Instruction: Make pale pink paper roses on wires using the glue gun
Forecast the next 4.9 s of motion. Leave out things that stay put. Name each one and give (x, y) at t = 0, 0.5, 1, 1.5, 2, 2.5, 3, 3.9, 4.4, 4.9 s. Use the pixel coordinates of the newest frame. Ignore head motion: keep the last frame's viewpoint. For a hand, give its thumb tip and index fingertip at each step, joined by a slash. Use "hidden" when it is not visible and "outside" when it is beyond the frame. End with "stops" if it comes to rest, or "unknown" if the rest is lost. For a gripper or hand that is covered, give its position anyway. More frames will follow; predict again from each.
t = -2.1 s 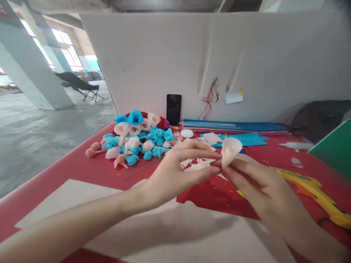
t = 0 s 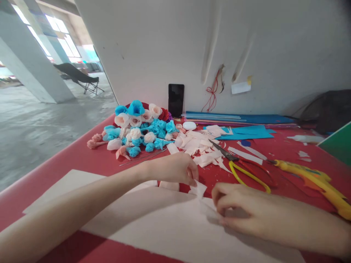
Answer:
pale pink paper rose on wire: (212, 213) (210, 213) (217, 235) (213, 222) (206, 212) (205, 208) (204, 209) (222, 154) (248, 173) (257, 160)
pale pink paper petal: (199, 190) (198, 188) (198, 197) (198, 198) (194, 193) stops
pale pink paper petal: (169, 186) (169, 186) (169, 186) (170, 185) (170, 185) (170, 185) (172, 184) (207, 164) (224, 156) (222, 151)
left hand: (196, 187)/(196, 186) (194, 185)/(196, 184) (197, 192)/(197, 194) (196, 197)/(201, 188) (174, 175)/(181, 178) (176, 175)/(175, 182) (177, 172)/(176, 177) (210, 153)/(208, 149) (222, 152)/(239, 143) (221, 153)/(238, 153)
right hand: (223, 218)/(223, 223) (230, 221)/(216, 222) (232, 229)/(218, 245) (234, 221)/(216, 228) (225, 212)/(210, 223) (233, 226)/(213, 215) (230, 212)/(215, 218) (216, 168)/(214, 173) (232, 167)/(225, 171) (231, 167)/(227, 170)

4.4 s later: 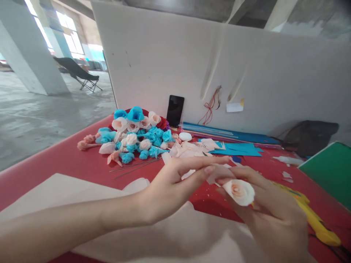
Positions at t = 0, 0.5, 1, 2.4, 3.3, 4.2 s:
pale pink paper rose on wire: (240, 191) (248, 180) (236, 187) (228, 172) (236, 169) (237, 178)
pale pink paper petal: (219, 174) (218, 169) (230, 174) (222, 160) (216, 162) (231, 174)
left hand: (217, 169)/(233, 162) (216, 170)/(231, 171) (215, 181)/(248, 184) (216, 174)/(236, 189) (214, 166)/(223, 180) (234, 189)/(239, 198)
right hand: (225, 184)/(218, 188) (224, 185)/(221, 187) (214, 188)/(207, 185) (217, 185)/(211, 178) (226, 189)/(222, 193) (225, 187)/(219, 175)

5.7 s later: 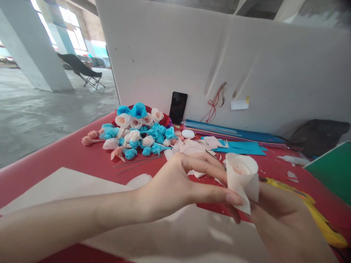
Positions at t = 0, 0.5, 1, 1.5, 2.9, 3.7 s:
pale pink paper rose on wire: (240, 174) (239, 173) (223, 173) (215, 182) (219, 207) (231, 206)
pale pink paper petal: (248, 184) (250, 183) (242, 179) (238, 195) (245, 208) (249, 209)
left hand: (247, 206)/(250, 197) (244, 207)/(248, 200) (232, 201)/(234, 179) (221, 198)/(226, 191) (232, 209)/(241, 203) (231, 210)/(225, 217)
right hand: (228, 202)/(233, 214) (227, 195)/(224, 202) (227, 199)/(222, 202) (230, 200)/(228, 209) (233, 212)/(231, 222) (232, 210)/(232, 219)

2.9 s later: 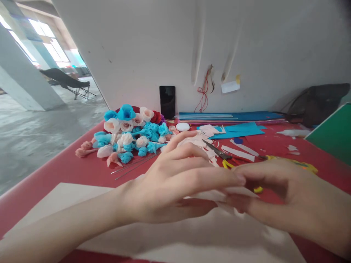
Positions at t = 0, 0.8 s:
pale pink paper rose on wire: (211, 196) (224, 192)
left hand: (223, 196)/(231, 189) (223, 196)/(217, 204)

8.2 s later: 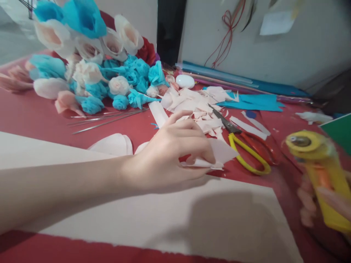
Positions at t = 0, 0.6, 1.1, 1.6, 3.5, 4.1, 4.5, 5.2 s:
pale pink paper rose on wire: (202, 164) (202, 164) (203, 167) (207, 169) (203, 166) (206, 168) (209, 169) (211, 170)
pale pink paper petal: (222, 151) (223, 152) (224, 151) (226, 154) (228, 152) (231, 161) (236, 164) (237, 162)
left hand: (212, 167)/(206, 168) (217, 168)/(206, 169) (213, 168)/(207, 170) (217, 169)/(207, 173) (217, 172)/(210, 176) (218, 176)/(214, 185) (217, 178)/(214, 191) (226, 187)/(235, 174)

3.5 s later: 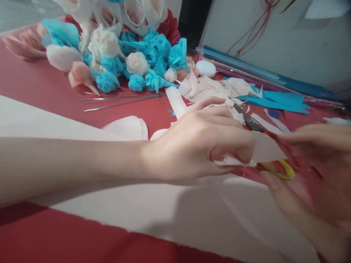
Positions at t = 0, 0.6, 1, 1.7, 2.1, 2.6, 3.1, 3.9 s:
pale pink paper rose on wire: (229, 161) (233, 164) (233, 165) (240, 167) (307, 140) (285, 146) (316, 139) (312, 141)
pale pink paper petal: (266, 148) (270, 159) (272, 163) (276, 160) (336, 135) outside hidden hidden
left hand: (248, 170)/(238, 173) (249, 174)/(243, 183) (248, 176)/(244, 189) (263, 188)/(276, 174) unknown

